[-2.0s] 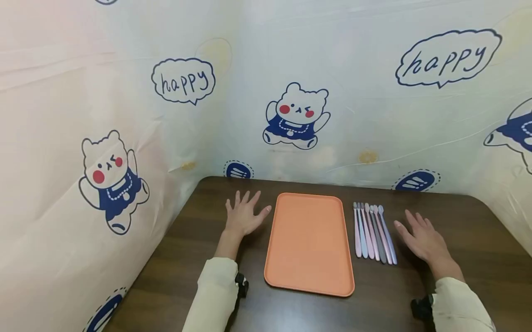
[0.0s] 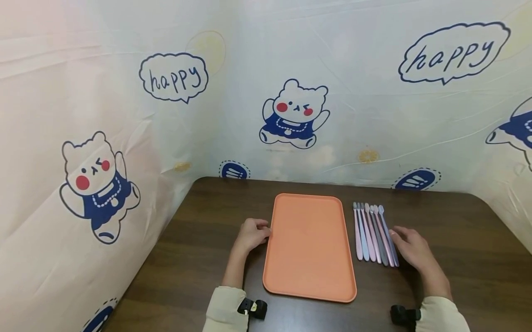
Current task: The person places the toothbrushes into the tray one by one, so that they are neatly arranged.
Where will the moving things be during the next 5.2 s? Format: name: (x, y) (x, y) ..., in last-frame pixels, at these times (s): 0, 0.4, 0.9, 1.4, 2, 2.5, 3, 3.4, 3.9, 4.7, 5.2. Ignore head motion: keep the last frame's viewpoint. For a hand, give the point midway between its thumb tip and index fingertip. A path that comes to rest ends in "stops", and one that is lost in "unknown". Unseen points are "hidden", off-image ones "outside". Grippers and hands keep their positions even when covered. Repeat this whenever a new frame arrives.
right hand: (387, 229) (388, 236) (385, 239) (385, 240) (385, 242) (385, 243) (388, 245) (388, 247) (388, 246) (386, 239) (378, 235)

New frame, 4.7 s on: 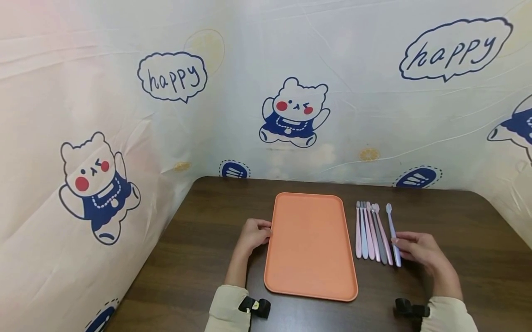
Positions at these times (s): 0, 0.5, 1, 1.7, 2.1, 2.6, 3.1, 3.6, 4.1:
lavender toothbrush: (393, 235) (385, 232) (379, 231) (367, 229) (361, 229) (353, 229) (348, 231) stops
right hand: (387, 237) (379, 233) (373, 233) (362, 233) (355, 233) (347, 233) (341, 235) stops

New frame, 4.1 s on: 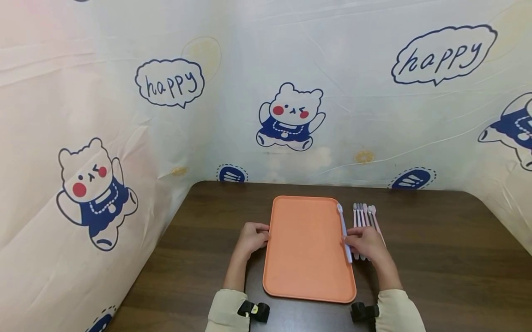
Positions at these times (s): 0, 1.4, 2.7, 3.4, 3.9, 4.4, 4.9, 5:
right hand: (338, 238) (345, 229) (356, 228) (371, 229) (376, 231) (378, 236) stops

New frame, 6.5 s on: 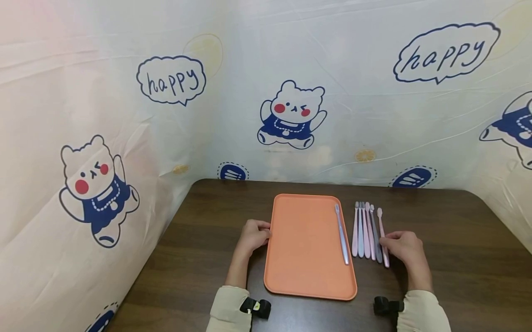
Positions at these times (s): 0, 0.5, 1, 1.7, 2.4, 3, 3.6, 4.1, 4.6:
pink toothbrush: (383, 237) (384, 236) (383, 230) (375, 228) (371, 226) (365, 225) (363, 225) (359, 225) (354, 225)
right hand: (377, 242) (378, 239) (377, 234) (370, 231) (365, 230) (360, 228) (357, 228) (354, 228) (348, 229)

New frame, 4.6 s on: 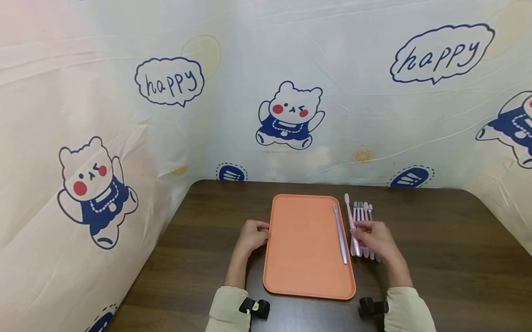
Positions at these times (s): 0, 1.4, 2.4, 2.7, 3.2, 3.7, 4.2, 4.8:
pink toothbrush: (352, 225) (342, 227) (337, 232) stops
right hand: (347, 228) (336, 232) (332, 234) (331, 233) (334, 229) (335, 228) (339, 227) (348, 226)

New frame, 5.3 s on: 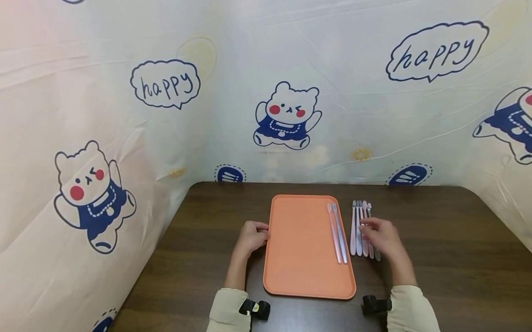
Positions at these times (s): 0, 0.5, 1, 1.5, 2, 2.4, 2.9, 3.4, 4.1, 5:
right hand: (355, 225) (364, 227) (368, 229) (371, 232) (372, 234) (372, 234) (372, 234) (372, 235) (371, 238) (371, 229)

